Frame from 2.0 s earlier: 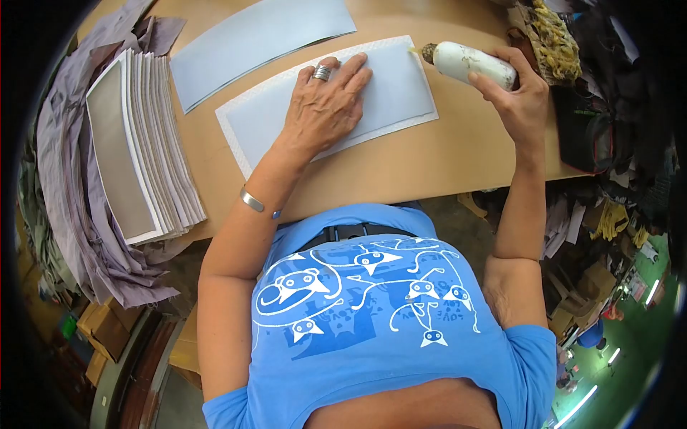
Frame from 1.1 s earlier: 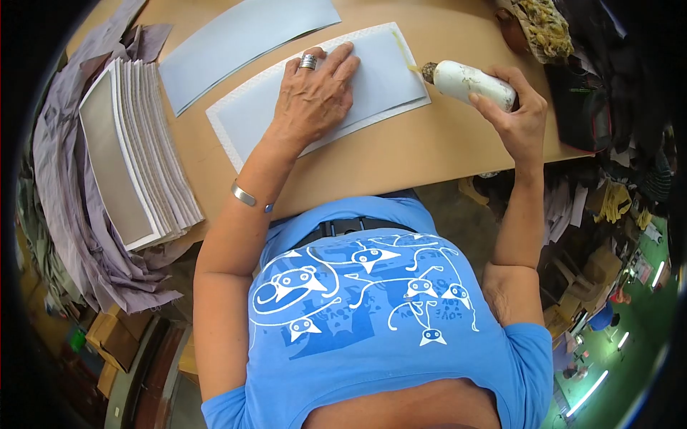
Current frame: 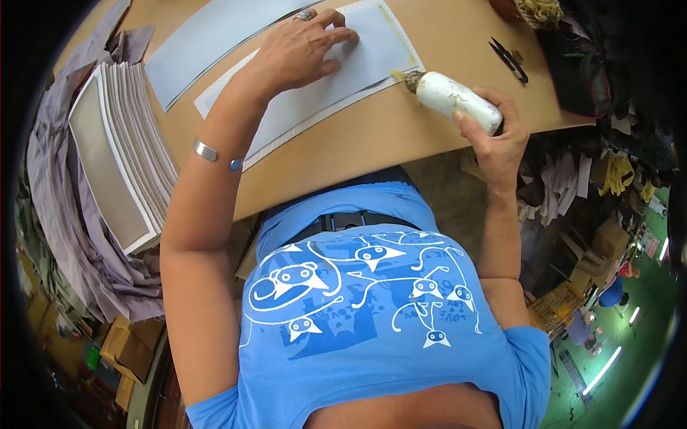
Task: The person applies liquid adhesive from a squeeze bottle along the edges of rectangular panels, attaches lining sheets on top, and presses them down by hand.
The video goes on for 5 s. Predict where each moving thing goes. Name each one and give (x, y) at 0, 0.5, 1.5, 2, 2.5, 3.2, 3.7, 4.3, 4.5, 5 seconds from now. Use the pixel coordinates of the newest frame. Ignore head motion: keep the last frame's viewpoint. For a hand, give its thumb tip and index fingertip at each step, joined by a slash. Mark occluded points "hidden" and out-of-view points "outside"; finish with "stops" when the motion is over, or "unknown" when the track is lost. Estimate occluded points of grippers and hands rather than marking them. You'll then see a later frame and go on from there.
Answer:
white glue squeeze bottle: (455, 101) (418, 116) (282, 171) (450, 75) (430, 29) (439, 31) (418, 36) (378, 44) (398, 39) (323, 60)
light blue and grey panel: (313, 77) (310, 79) (302, 81) (307, 79) (308, 80) (300, 78) (300, 77) (295, 81) (295, 82) (290, 84)
left hand: (330, 63)/(351, 38) (327, 66)/(347, 38) (327, 67)/(349, 39) (327, 64)/(353, 35) (327, 63)/(352, 40) (322, 66)/(338, 46) (242, 89)/(248, 77) (214, 118)/(203, 99) stops
right hand: (459, 112)/(474, 95) (421, 132)/(440, 109) (296, 183)/(286, 155) (477, 83)/(466, 72) (430, 34)/(449, 28) (443, 34)/(460, 27) (417, 45)/(439, 31) (380, 52)/(400, 33) (398, 47)/(419, 32) (328, 73)/(342, 45)

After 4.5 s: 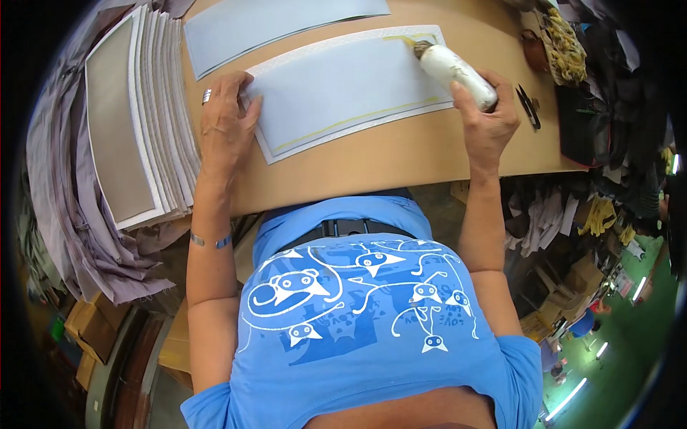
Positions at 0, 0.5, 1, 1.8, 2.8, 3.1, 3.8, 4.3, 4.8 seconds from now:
white glue squeeze bottle: (455, 75) (392, 76) (325, 89) (297, 109) (317, 146) (386, 122) (415, 116) (513, 99) (515, 98)
left hand: (255, 101)/(247, 79) (254, 101)/(243, 80) (254, 103)/(239, 77) (226, 105)/(228, 73) (230, 106)/(232, 80) (226, 110)/(233, 81) (231, 104)/(238, 82) (236, 106)/(232, 74) (259, 147)/(246, 124)
right hand: (454, 82)/(474, 74) (395, 89)/(414, 68) (331, 104)/(343, 74) (307, 122)/(307, 90) (331, 157)/(328, 126) (393, 138)/(407, 109) (418, 132)/(434, 106) (524, 116)/(528, 107) (514, 112)/(531, 102)

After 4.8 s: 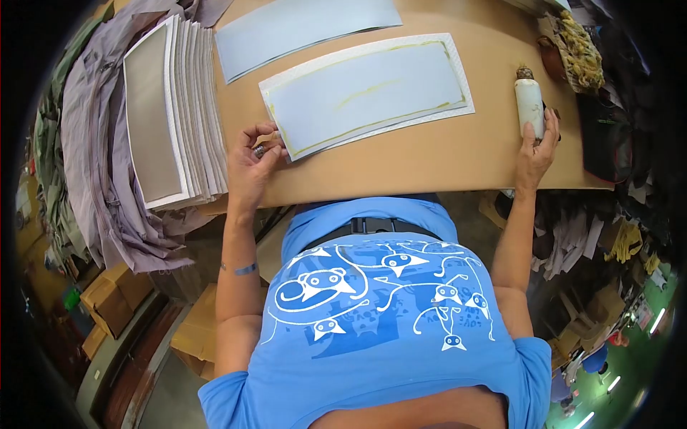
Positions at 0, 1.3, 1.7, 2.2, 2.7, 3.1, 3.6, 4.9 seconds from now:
light blue and grey panel: (365, 92) (375, 91) (376, 76) (368, 90) (364, 89) (365, 92) (368, 91) (361, 90)
left hand: (279, 146)/(268, 126) (267, 129)/(267, 124) (244, 122)/(237, 117) (275, 105)/(254, 98) stops
right hand: (529, 121)/(546, 110) (468, 96)/(469, 81) (495, 73)/(510, 55) (462, 55)/(468, 35) (454, 54)/(458, 35) stops

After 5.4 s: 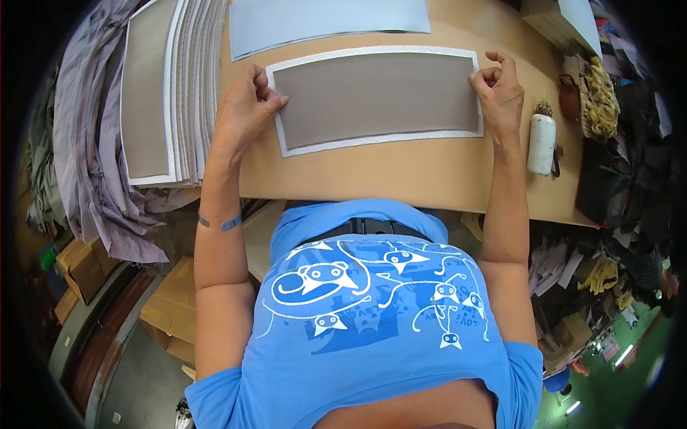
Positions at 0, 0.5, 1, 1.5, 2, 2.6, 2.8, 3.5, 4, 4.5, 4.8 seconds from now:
left hand: (279, 99)/(262, 90) (277, 101)/(252, 90) (329, 108)/(330, 71) unknown
right hand: (475, 74)/(488, 56) (473, 75)/(487, 56) (473, 75)/(487, 56) (474, 75)/(487, 56) (358, 97)/(370, 56) (424, 88)/(454, 49) (424, 88)/(454, 48) (433, 90)/(465, 50) (364, 96)/(394, 35) (436, 90)/(469, 54) (435, 90)/(468, 52)

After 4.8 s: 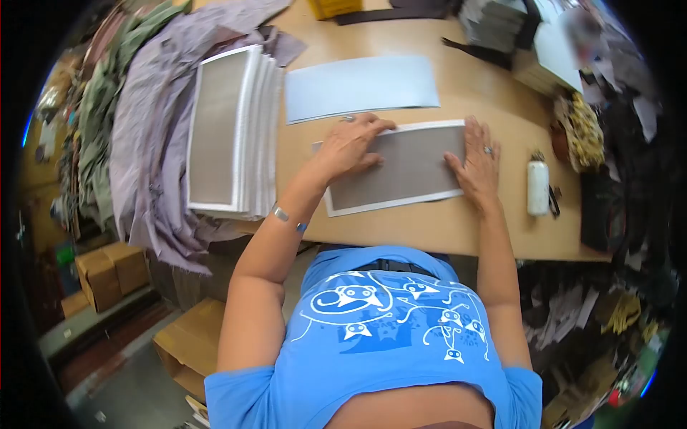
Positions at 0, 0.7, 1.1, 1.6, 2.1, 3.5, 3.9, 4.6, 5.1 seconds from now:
light blue and grey panel: (401, 166) (221, 133) stops
white textured lining sheet: (401, 166) (221, 133) stops
light blue and grey panel: (362, 87) (362, 87) (362, 87) (362, 87) (362, 87) (362, 87) (363, 86) (359, 77) (349, 56)
white textured lining sheet: (558, 56) (558, 56) (558, 56) (557, 44) (553, 37) (411, 166) (413, 160) stops
left hand: (380, 159)/(385, 131) (195, 162)/(197, 143) (207, 127)/(196, 105) (243, 112)/(223, 88) (245, 100)/(222, 86) (371, 124)/(371, 96) (378, 107)/(377, 88) (363, 76)/(364, 68) (346, 53)/(346, 56)
right hand: (444, 154)/(468, 119) (460, 155)/(485, 120) (456, 155)/(480, 122) (552, 74)/(552, 60) (566, 62)/(566, 58) (418, 162)/(427, 131) (419, 159)/(438, 126) (499, 176)/(520, 153) (398, 115)/(399, 101)

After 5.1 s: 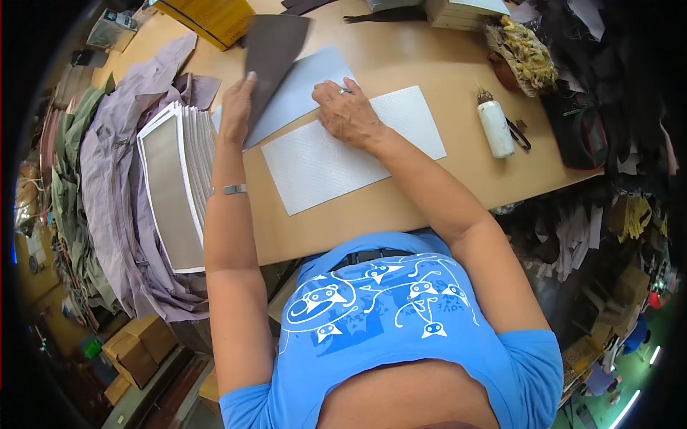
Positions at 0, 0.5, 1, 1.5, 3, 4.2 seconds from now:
white glue squeeze bottle: (495, 128) (495, 128) (492, 125) (482, 109) (460, 105) (481, 159)
light blue and grey panel: (266, 71) (344, 148) (357, 147) stops
left hand: (252, 75)/(257, 75) (346, 172)/(361, 145) (380, 174)/(393, 148) (377, 150)/(377, 141) (386, 137)/(387, 116) (386, 138)/(389, 118)
right hand: (324, 111)/(319, 97) (452, 104)/(458, 90) (486, 139)/(508, 118) (490, 113)/(497, 98) (469, 116)/(472, 94) (489, 171)/(495, 151)

